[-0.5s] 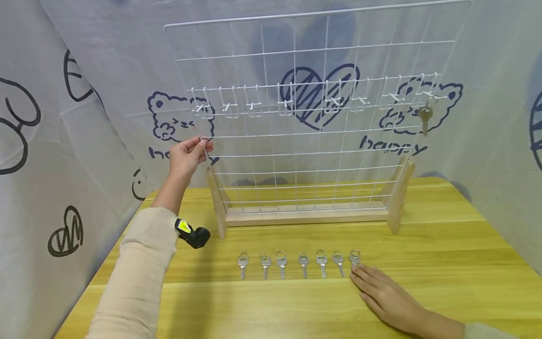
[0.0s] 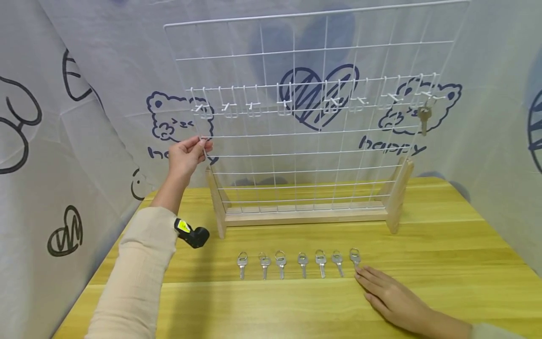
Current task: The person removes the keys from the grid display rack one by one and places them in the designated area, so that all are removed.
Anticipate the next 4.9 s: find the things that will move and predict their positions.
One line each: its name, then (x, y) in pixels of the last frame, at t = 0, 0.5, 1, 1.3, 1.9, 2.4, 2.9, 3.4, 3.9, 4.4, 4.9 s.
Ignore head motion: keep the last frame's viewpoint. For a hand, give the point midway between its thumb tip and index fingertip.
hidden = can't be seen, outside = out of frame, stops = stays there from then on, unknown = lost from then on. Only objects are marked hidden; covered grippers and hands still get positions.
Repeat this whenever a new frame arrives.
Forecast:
right hand: (352, 278) (351, 277) (354, 277) (359, 253) (382, 195) (426, 145) (425, 116) (417, 110) (411, 111) (413, 110) (409, 107)

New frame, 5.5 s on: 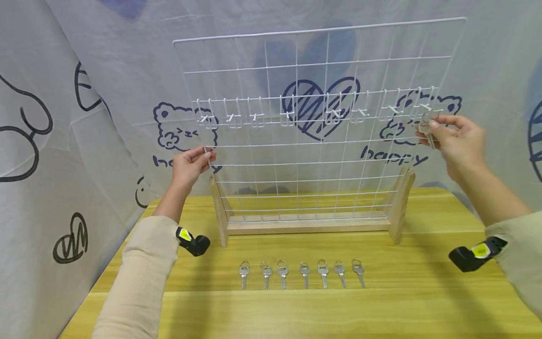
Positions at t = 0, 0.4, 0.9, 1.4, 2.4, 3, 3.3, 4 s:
silver key with ring: (426, 131) (433, 130) (442, 123) (435, 144) (392, 233) (381, 266) (381, 270) (382, 272)
right hand: (419, 124) (426, 124) (435, 116) (428, 137) (383, 223) (376, 254) (377, 259) (375, 263)

